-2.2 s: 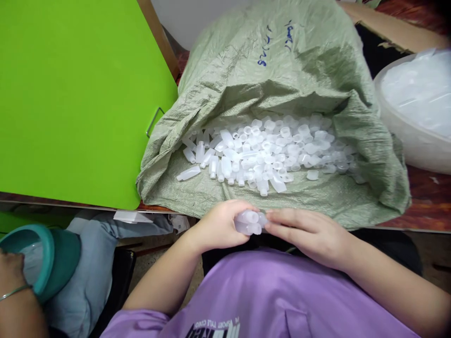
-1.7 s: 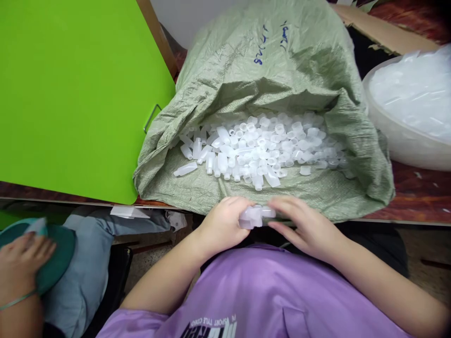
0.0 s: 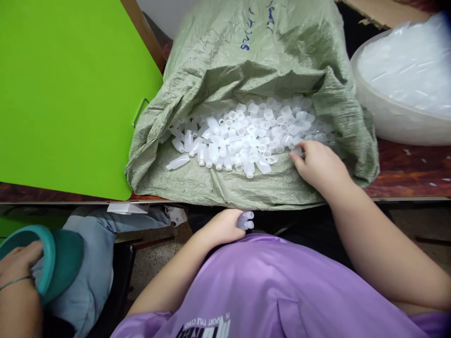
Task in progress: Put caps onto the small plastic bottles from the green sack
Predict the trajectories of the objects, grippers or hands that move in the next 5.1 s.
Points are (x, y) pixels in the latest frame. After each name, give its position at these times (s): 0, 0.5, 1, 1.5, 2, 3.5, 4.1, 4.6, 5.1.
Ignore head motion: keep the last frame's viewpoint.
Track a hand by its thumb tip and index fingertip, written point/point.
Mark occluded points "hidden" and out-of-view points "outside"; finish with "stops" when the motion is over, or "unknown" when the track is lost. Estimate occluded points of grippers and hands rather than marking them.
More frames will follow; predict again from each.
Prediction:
bunch of small translucent plastic bottles: (245, 221) (246, 220) (242, 220) (245, 215) (243, 216) (246, 223) (242, 220) (242, 224) (246, 237)
small clear plastic cap: (297, 152) (266, 211) (263, 222) (263, 217) (257, 214) hidden hidden hidden hidden
small clear plastic cap: hidden hidden hidden hidden hidden (264, 220) (257, 215) (254, 220) (262, 234)
left hand: (242, 232)/(250, 224) (255, 241)/(258, 224) (254, 240)/(250, 235) (250, 236)/(251, 229) (253, 228)/(249, 227) (251, 241)/(260, 247) (257, 241)/(245, 239) (255, 249)/(243, 243) (251, 261)/(237, 252)
right hand: (292, 155)/(297, 148) (267, 220)/(258, 211) (261, 224)/(260, 224) (262, 230)/(257, 213) (256, 216)/(257, 219) (269, 229)/(254, 221) (261, 225)/(251, 209) (258, 232)/(249, 218) (255, 245)/(250, 223)

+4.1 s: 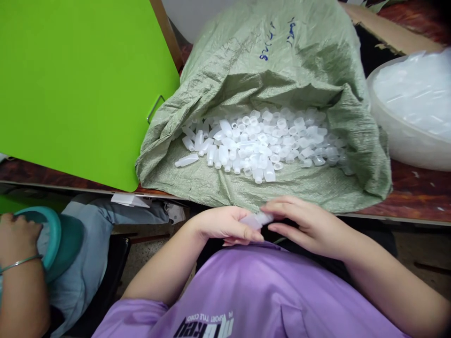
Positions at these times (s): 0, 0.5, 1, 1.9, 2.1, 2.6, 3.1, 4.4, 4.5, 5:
bunch of small translucent plastic bottles: (252, 222) (250, 226) (255, 239) (249, 223) hidden hidden hidden hidden hidden hidden
small clear plastic cap: (266, 218) (263, 222) (270, 238) hidden hidden hidden hidden hidden hidden hidden
small translucent plastic bottle: (187, 161) (187, 161) (187, 161) (187, 161) (187, 161) (188, 156) (251, 195) (253, 208) (255, 211) (253, 217)
small clear plastic cap: hidden hidden hidden hidden hidden (308, 161) (283, 191) (270, 209) (272, 211) (265, 219)
left hand: (267, 244)/(252, 241) (264, 252)/(250, 245) (260, 262)/(245, 253) (255, 236)/(247, 235) (254, 231)/(253, 218) (187, 164)/(187, 159) (256, 191)/(243, 193) (254, 193)/(255, 213) (253, 195)/(254, 216) (256, 202)/(250, 219)
right hand: (270, 229)/(260, 212) (267, 235)/(257, 221) (263, 247)/(258, 225) (291, 171)/(289, 168) (303, 166)/(303, 161) (305, 163)/(309, 156) (282, 199)/(277, 186) (271, 216)/(265, 207) (273, 209)/(269, 216) (263, 216)/(275, 231)

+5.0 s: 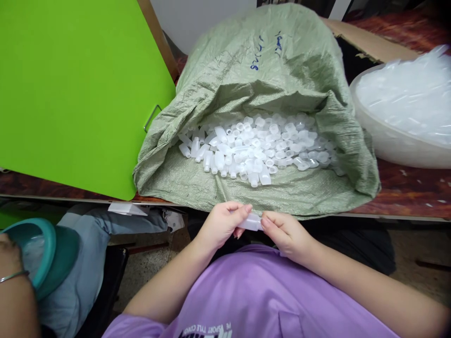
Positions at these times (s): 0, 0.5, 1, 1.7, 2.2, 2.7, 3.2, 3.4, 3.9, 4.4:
small clear plastic cap: hidden (302, 164) (306, 167) (302, 170) (306, 170) (273, 185) (274, 198) (273, 199) (269, 196) (267, 201)
bunch of small translucent plastic bottles: hidden hidden hidden hidden (216, 160) (211, 177) (239, 190) (241, 193) (237, 189) (235, 192)
left hand: (252, 206)/(247, 223) (248, 224)/(245, 237) (226, 168)/(214, 160) unknown
right hand: (259, 220)/(272, 235) (295, 170)/(301, 165) (299, 169)/(303, 163) (298, 172)/(296, 167) (302, 173)/(300, 164) (271, 195)/(270, 173) (272, 208)/(272, 196) (275, 209)/(272, 200) (270, 204)/(266, 192) (267, 205)/(263, 201)

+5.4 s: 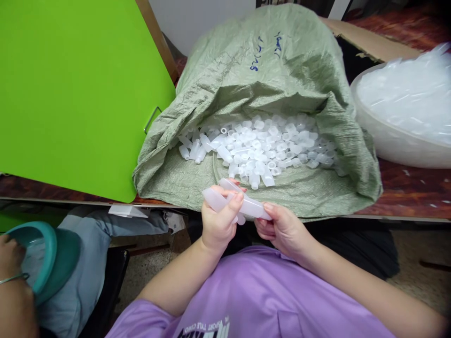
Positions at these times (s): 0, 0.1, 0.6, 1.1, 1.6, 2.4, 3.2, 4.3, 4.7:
bunch of small translucent plastic bottles: (232, 200) (230, 201) (237, 205) (237, 200) (236, 198) (239, 202) (240, 211) (238, 209) (250, 215)
small clear plastic cap: hidden hidden hidden (276, 177) (284, 175) (269, 201) (269, 214) (267, 214) hidden
left hand: (242, 196)/(233, 198) (240, 199)/(232, 200) (256, 209)/(250, 196) (245, 193)/(239, 182) (246, 190)/(236, 176) (245, 189)/(242, 189) (250, 198)/(246, 199) (249, 202)/(242, 198) (269, 219)/(266, 204)
right hand: (262, 204)/(263, 223) (262, 206)/(263, 227) (278, 174)/(279, 165) (277, 184)/(274, 173) (281, 181)/(277, 168) (274, 209)/(260, 198) (277, 227)/(263, 222) (264, 207)/(269, 227) (288, 184)/(287, 175)

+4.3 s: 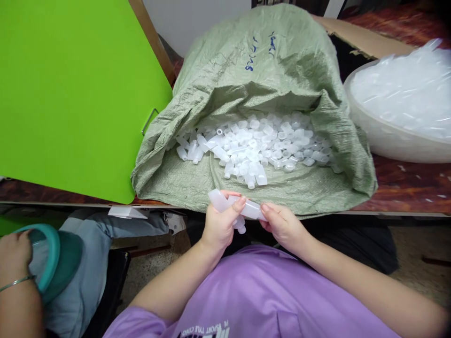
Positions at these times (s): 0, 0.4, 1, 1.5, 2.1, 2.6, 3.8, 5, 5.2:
bunch of small translucent plastic bottles: (233, 207) (245, 213) (230, 198) (230, 199) (231, 199) (226, 200) (239, 203) stops
small clear plastic cap: hidden (289, 176) (259, 210) (259, 205) (259, 208) (251, 211) hidden hidden hidden
small clear plastic cap: hidden hidden hidden hidden hidden hidden (275, 179) (262, 209) (263, 206)
left hand: (244, 200)/(237, 197) (264, 217)/(261, 202) (241, 193)/(231, 188) (246, 194)/(235, 190) (246, 195)/(231, 193) (239, 198)/(227, 194) (233, 193)/(245, 203) (247, 198)/(243, 201) (248, 199)/(245, 202)
right hand: (260, 205)/(265, 225) (283, 182)/(283, 173) (267, 217)/(258, 206) (260, 209)/(258, 207) (260, 208)/(258, 213) (247, 215)/(254, 213) (272, 187)/(270, 175) (265, 211)/(261, 210) (262, 216)/(260, 206)

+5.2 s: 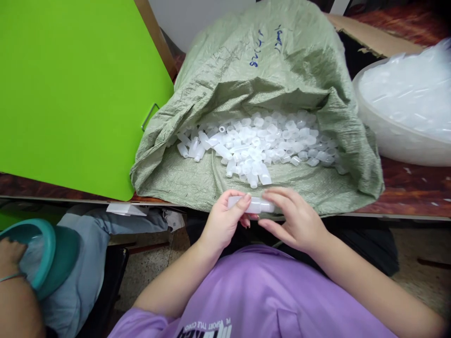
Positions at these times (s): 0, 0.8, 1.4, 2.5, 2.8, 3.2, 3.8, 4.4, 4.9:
bunch of small translucent plastic bottles: (245, 204) (248, 221) (249, 232) hidden hidden hidden hidden hidden hidden
small clear plastic cap: (268, 206) (273, 224) (260, 233) hidden hidden hidden hidden hidden hidden
small clear plastic cap: hidden hidden (313, 160) (292, 186) (291, 186) (291, 186) (291, 188) (294, 185) (294, 186)
bunch of small translucent plastic bottles: hidden hidden hidden (193, 157) (188, 165) (193, 165) (187, 170) (192, 166) (178, 175)
left hand: (252, 199)/(248, 202) (261, 220)/(254, 215) (255, 238)/(253, 230) (209, 141)/(197, 137) (202, 155)/(181, 141) (204, 175)/(184, 153) (193, 183)/(188, 172) (189, 182)/(193, 170) (182, 189)/(179, 181)
right hand: (267, 217)/(264, 206) (270, 223)/(278, 234) (304, 165)/(310, 160) (285, 188)/(288, 182) (285, 189)/(288, 183) (284, 190)/(288, 184) (284, 190)/(288, 185) (289, 188)/(292, 179) (287, 189)/(289, 179)

